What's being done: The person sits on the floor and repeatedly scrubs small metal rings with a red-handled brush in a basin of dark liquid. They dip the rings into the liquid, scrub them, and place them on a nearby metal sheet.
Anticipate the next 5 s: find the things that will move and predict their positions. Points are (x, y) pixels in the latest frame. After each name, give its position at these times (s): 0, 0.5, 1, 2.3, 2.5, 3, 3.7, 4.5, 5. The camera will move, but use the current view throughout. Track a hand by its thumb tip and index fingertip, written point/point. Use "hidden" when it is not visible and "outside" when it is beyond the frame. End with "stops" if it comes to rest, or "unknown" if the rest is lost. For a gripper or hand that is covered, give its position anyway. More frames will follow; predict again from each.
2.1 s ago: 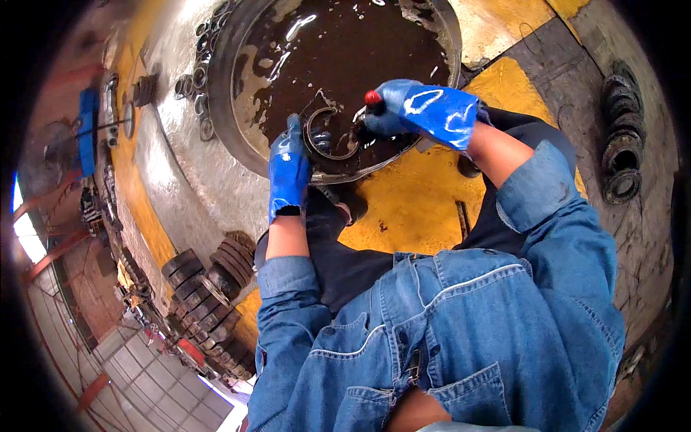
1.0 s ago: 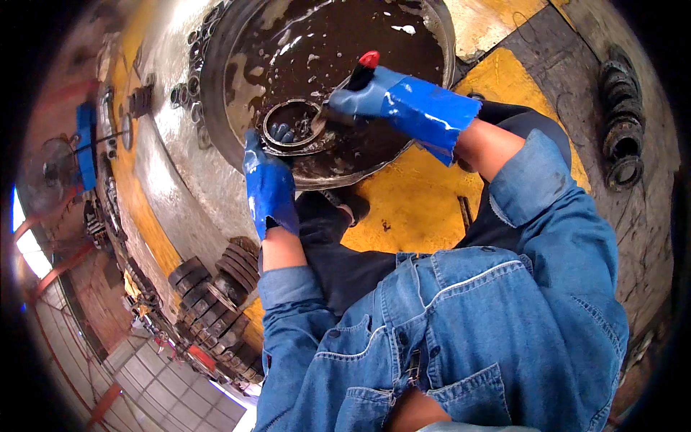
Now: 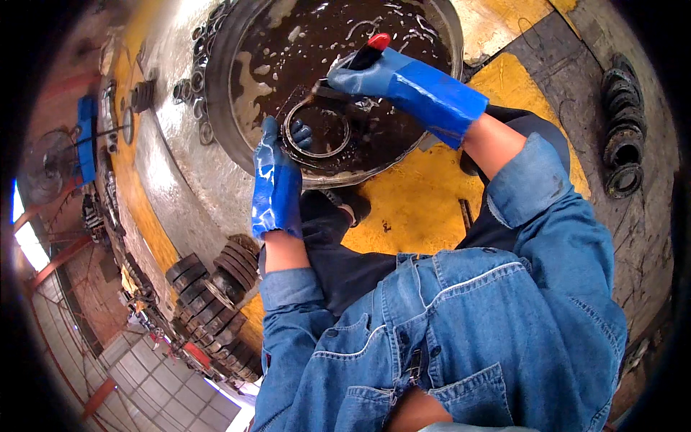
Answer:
black brush with red-tipped handle: (350, 70) (356, 55) (348, 74) (383, 89) (385, 91) stops
large flanged metal ring: (317, 129) (323, 125) (287, 123) (324, 141) (323, 141) (322, 137) (326, 139) stops
left hand: (262, 118)/(287, 116) (272, 113)/(295, 113) (237, 127)/(259, 119) (279, 134)/(302, 125) (277, 135)/(302, 131) (276, 129)/(298, 121) (278, 132)/(303, 124) stops
right hand: (337, 76)/(340, 73) (345, 59)/(343, 70) (326, 93)/(325, 96) (389, 97)/(397, 90) (386, 99)/(394, 86) (385, 101)/(395, 87) (390, 100)/(399, 88) stops

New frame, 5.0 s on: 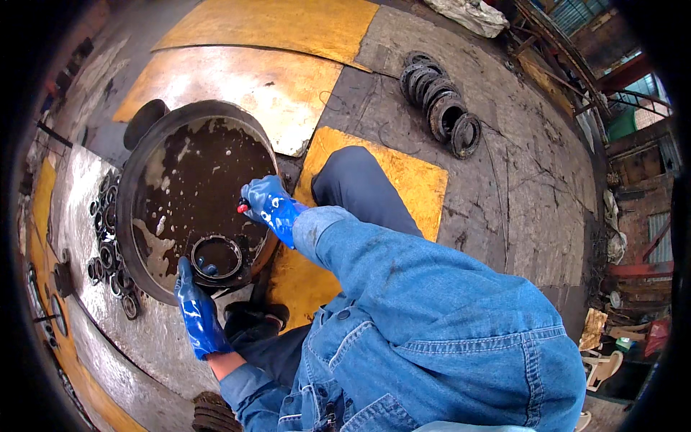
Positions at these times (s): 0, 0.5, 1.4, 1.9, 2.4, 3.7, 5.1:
black brush with red-tipped handle: (245, 206) (243, 207) (261, 195) (261, 192) (260, 193) (258, 197) (234, 182)
left hand: (181, 261)/(197, 254) (180, 263)/(196, 255) (194, 259)/(213, 262) (195, 258)/(213, 259) (196, 259)/(214, 261) (192, 255)/(204, 250) (174, 215)/(176, 218)
right hand: (248, 209)/(251, 199) (248, 211)/(250, 200) (255, 196)/(254, 189) (255, 195)/(255, 187) (253, 196)/(254, 190) (252, 200)/(254, 192) (230, 189)/(234, 185)

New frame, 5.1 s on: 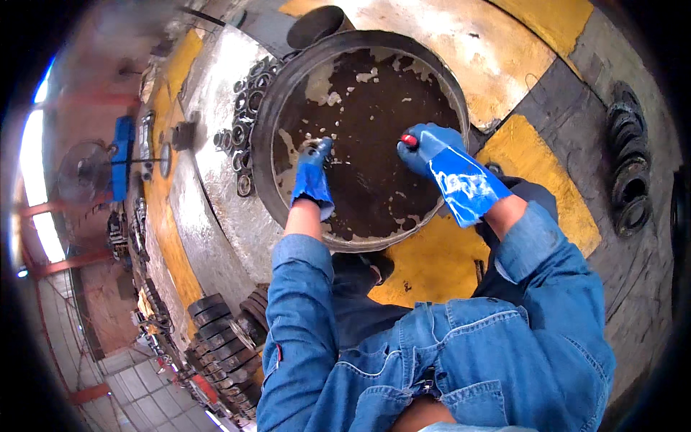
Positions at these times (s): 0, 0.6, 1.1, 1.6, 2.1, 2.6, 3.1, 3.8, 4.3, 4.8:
black brush with red-tipped handle: (409, 141) (404, 177) (416, 141) (445, 100) (446, 93) (444, 87) (438, 87) (405, 97) (405, 97) (406, 111)
left hand: (326, 141)/(328, 140) (337, 99)/(339, 106) (398, 116)/(394, 121) (407, 122)/(402, 128) (409, 144)/(396, 132) (415, 144)/(412, 133) (413, 141)/(411, 134) (408, 168)/(391, 145) (400, 173)/(385, 151) (367, 168)/(358, 147)
right hand: (402, 149)/(408, 144) (408, 174)/(408, 165) (417, 146)/(423, 139) (429, 102)/(436, 105) (431, 96)/(439, 102) (431, 92)/(438, 96) (427, 94)/(435, 97) (409, 116)/(414, 112) (401, 119)/(407, 117) (401, 120)/(408, 120)

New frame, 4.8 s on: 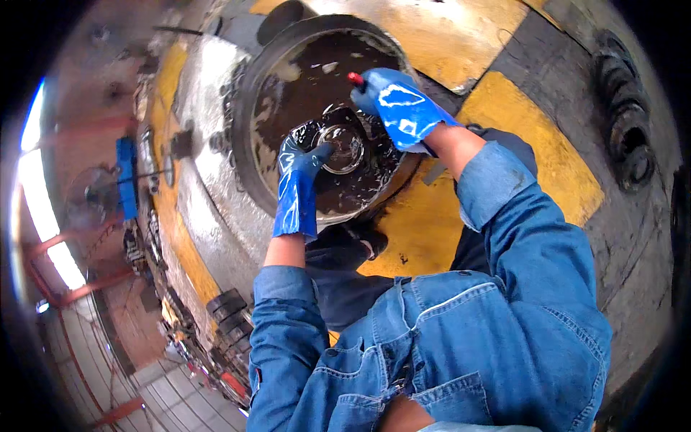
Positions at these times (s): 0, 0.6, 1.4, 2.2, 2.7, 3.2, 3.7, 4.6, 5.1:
black brush with red-tipped handle: (360, 84) (328, 138) (352, 119) (369, 147) (340, 117) (343, 133) (344, 143) (328, 155) (342, 159)
small metal ring with flange plate: (340, 148) (335, 173) (332, 175) (337, 174) (322, 164) (321, 169) (314, 167) (341, 179) (323, 168)
left hand: (333, 145)/(323, 126) (335, 168)/(325, 154) (320, 172)/(321, 159) (295, 167)/(312, 158) (272, 163)/(287, 149) (280, 172)/(294, 156) (280, 182)/(298, 167) (300, 159)/(323, 159) (285, 162)/(310, 153)
right hand: (355, 94)/(366, 93) (316, 153)/(318, 149) (338, 130)/(352, 126) (362, 163)/(372, 160) (333, 116)/(329, 125) (328, 145)/(344, 148) (332, 154)/(335, 152) (315, 168)/(317, 163) (333, 160)/(326, 156)

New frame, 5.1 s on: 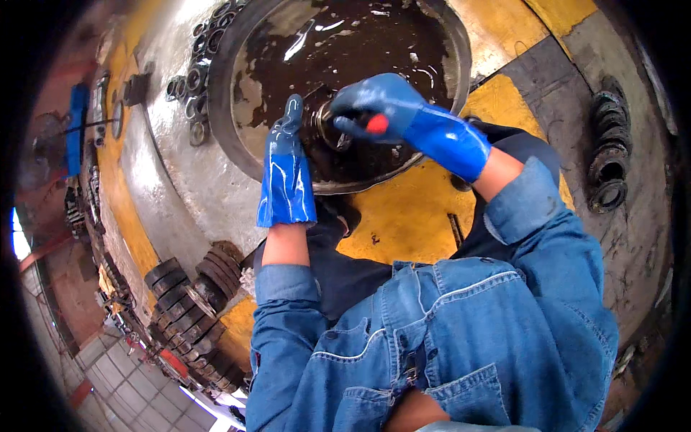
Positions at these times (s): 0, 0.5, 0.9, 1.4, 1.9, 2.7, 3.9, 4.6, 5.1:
black brush with red-tipped handle: (360, 119) (361, 118) (343, 121) (344, 144) (361, 116) (373, 114) (351, 134) (345, 138) (384, 70)
small metal ring with flange plate: (329, 125) (333, 131) (321, 134) (323, 137) (324, 141) (342, 134) (333, 128) (331, 140) (344, 143)
left hand: (284, 108)/(313, 104) (299, 105)/(324, 106) (290, 116)/(301, 117) (291, 113)/(310, 115) (293, 127)/(299, 115) (322, 116)/(319, 127) (341, 141)/(331, 127) (309, 112)/(312, 117) (346, 134)/(335, 108)
right hand: (348, 117)/(340, 111) (356, 132)/(344, 128) (337, 142)/(334, 143) (333, 143)/(333, 135) (346, 123)/(336, 134) (366, 121)/(366, 132) (355, 150)/(357, 138) (350, 131)/(347, 121) (381, 84)/(387, 77)

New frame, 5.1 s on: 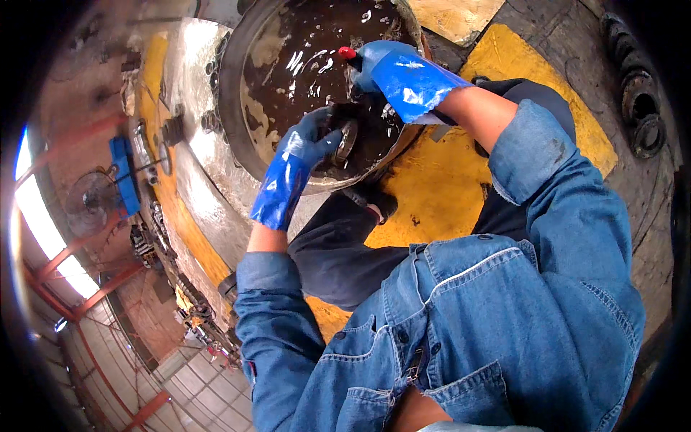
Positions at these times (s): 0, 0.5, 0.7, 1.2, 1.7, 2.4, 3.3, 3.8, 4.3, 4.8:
black brush with red-tipped handle: (355, 65) (349, 84) (343, 96) (348, 97) (337, 68) (326, 84) (332, 129) (322, 76) (340, 133) (340, 106)
small metal ring with flange plate: (341, 140) (338, 126) (333, 126) (335, 126) (337, 116) (330, 137) (320, 134) (323, 135) (328, 143) (324, 143)
left hand: (338, 133)/(327, 112) (326, 139)/(342, 127) (322, 127)/(332, 112) (320, 118)/(331, 115) (338, 129)/(339, 114) (307, 141)/(317, 131) (295, 139)/(315, 139) (295, 138)/(308, 135) (304, 137)/(316, 139) (305, 134)/(313, 141)
right hand: (354, 79)/(363, 69) (353, 109)/(362, 101) (350, 117)/(358, 106) (354, 116)/(363, 107) (319, 83)/(329, 87) (315, 89)/(328, 105) (320, 137)/(330, 146) (310, 81)/(315, 86) (340, 131)/(328, 123) (319, 105)/(319, 116)

